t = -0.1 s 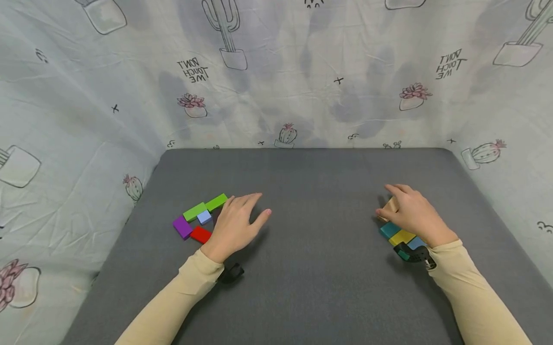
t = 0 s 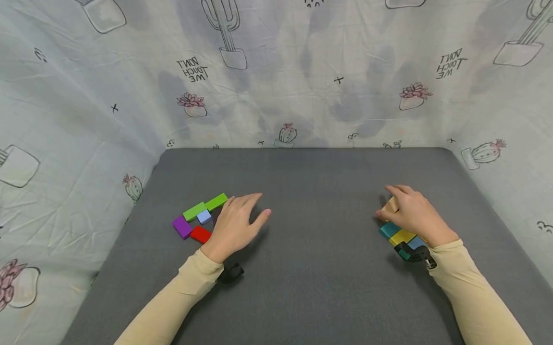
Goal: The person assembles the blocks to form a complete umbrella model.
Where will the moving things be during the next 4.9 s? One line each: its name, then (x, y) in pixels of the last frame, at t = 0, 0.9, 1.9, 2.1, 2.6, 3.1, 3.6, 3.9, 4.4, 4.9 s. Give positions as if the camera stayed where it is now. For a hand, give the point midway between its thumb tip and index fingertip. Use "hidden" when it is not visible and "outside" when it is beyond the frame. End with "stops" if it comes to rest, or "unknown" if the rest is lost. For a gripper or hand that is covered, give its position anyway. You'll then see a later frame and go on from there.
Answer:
short teal block: (389, 231) (392, 226) (381, 228) (361, 223) (314, 228) (303, 232) (299, 245) (300, 251) (300, 261) (300, 261)
left hand: (262, 205) (263, 210) (262, 210) (264, 211) (267, 215) (275, 221) (289, 241) (293, 253) (294, 263) (295, 265)
right hand: (380, 200) (388, 222) (380, 228) (359, 223) (312, 229) (300, 237) (297, 251) (297, 257) (297, 265) (296, 266)

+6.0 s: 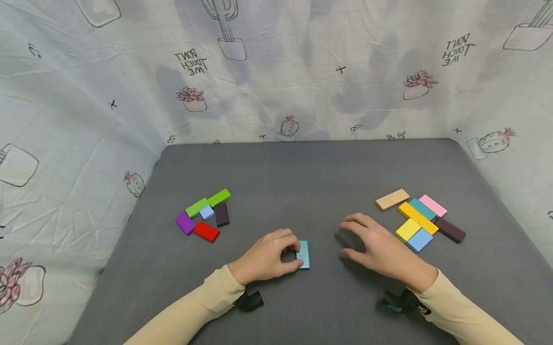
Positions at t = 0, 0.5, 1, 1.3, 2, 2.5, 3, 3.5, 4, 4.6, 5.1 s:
light blue rectangular block: (420, 241) (421, 239) (422, 238) (422, 238) (420, 240) (420, 243) (413, 240) (375, 224) (331, 221) (309, 223) (303, 227)
right hand: (340, 242) (380, 236) (414, 241) (417, 242) (417, 245) (417, 247) (410, 245) (372, 228) (328, 224) (305, 228) (301, 227)

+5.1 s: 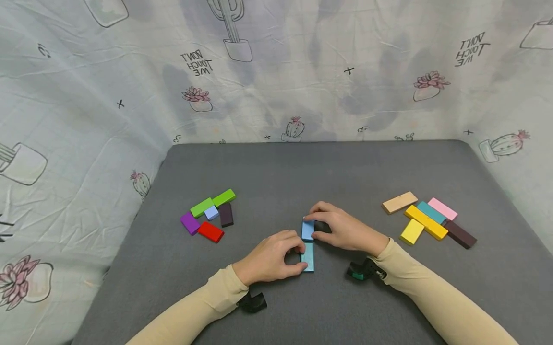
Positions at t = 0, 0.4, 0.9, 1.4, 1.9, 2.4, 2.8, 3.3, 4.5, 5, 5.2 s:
right hand: (305, 230) (303, 234) (303, 235) (303, 235) (303, 235) (303, 235) (303, 235) (303, 233) (313, 222) (366, 217) (380, 220)

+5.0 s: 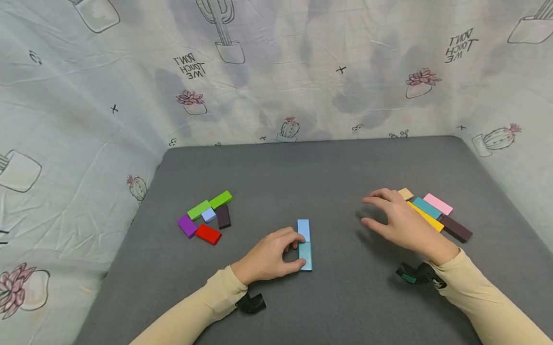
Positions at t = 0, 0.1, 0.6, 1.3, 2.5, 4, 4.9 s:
short yellow block: (408, 227) (408, 227) (408, 228) (405, 230) (321, 204) (302, 207) (302, 207)
right hand: (361, 215) (376, 217) (403, 231) (403, 239) (319, 207) (298, 208) (298, 209)

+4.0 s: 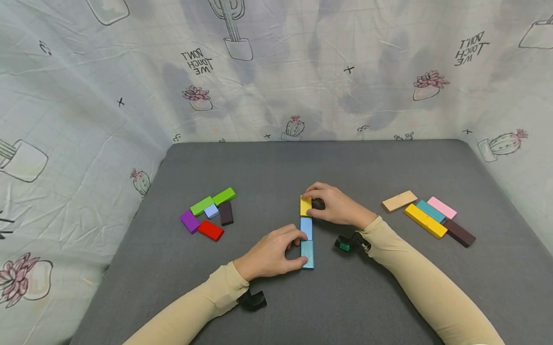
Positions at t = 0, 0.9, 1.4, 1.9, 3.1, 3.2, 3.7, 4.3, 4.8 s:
left hand: (305, 253) (305, 252) (305, 252) (305, 252) (304, 219) stops
right hand: (302, 207) (302, 208) (301, 209) (301, 209) (302, 205) (302, 205) (335, 196) (392, 202) (399, 202)

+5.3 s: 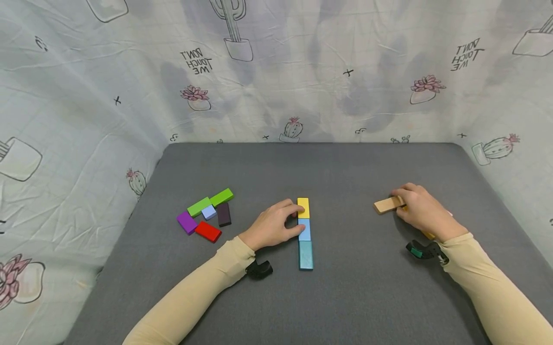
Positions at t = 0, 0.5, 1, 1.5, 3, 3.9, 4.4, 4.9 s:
long tan wooden block: (390, 203) (367, 193) (326, 187) (304, 185) (286, 192) stops
right hand: (394, 202) (374, 198) (332, 192) (308, 189) (294, 191) stops

